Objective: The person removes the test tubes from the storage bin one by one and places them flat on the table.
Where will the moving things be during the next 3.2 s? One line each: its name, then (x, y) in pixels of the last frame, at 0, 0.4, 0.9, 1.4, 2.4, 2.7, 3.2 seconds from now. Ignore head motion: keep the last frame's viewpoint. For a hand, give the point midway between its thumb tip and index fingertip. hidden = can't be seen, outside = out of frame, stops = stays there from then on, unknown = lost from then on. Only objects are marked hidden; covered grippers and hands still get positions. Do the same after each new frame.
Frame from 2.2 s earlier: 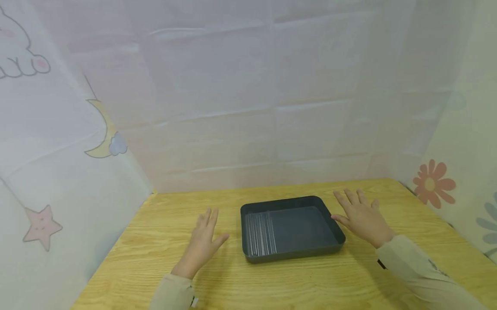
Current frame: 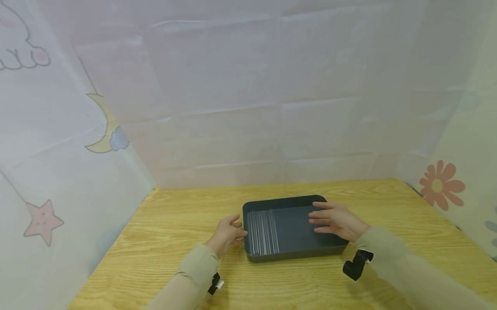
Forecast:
right hand: (320, 210) (305, 211) (291, 213) (286, 212) (276, 220) (274, 223) (273, 224)

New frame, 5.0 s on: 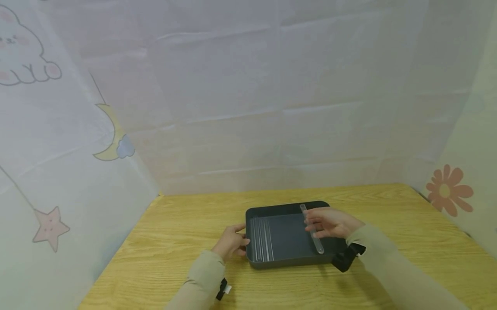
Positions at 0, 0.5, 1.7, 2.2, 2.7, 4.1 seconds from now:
clear test tube: (311, 228) (323, 229) (346, 230) (356, 230) (361, 231) (357, 232)
right hand: (308, 216) (323, 214) (343, 215) (355, 214) (362, 214) (365, 217)

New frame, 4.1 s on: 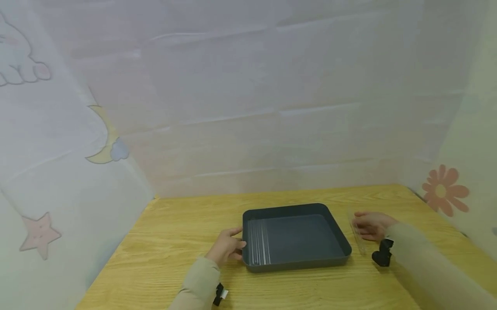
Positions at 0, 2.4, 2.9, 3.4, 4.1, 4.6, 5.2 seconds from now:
right hand: (363, 218) (366, 218) (360, 210) (344, 208) (323, 210) (313, 212) (302, 216)

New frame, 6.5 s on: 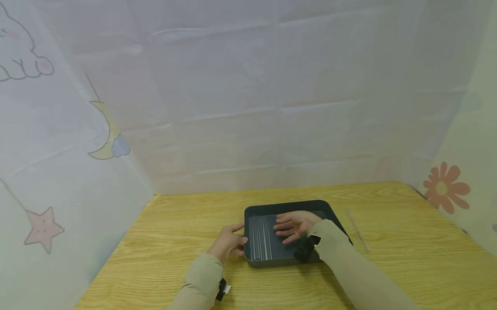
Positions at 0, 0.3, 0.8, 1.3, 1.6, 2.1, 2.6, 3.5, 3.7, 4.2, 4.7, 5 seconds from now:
clear test tube: (266, 237) (266, 237) (266, 237) (266, 237) (265, 237) (266, 237) (277, 232) (297, 230) (303, 231) (321, 233) (335, 233) (340, 233)
right hand: (283, 221) (279, 221) (276, 223) (272, 227) (268, 228) (269, 228) (278, 219) (297, 215) (303, 215) (320, 216) (334, 216) (340, 216)

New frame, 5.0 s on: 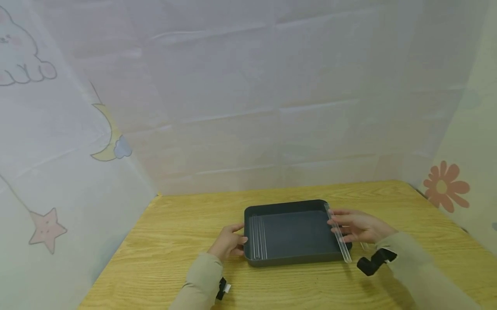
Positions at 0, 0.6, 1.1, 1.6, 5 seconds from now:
clear test tube: (338, 232) (352, 233) (363, 233) (372, 234) hidden
right hand: (338, 216) (347, 214) (358, 215) (370, 217) unknown

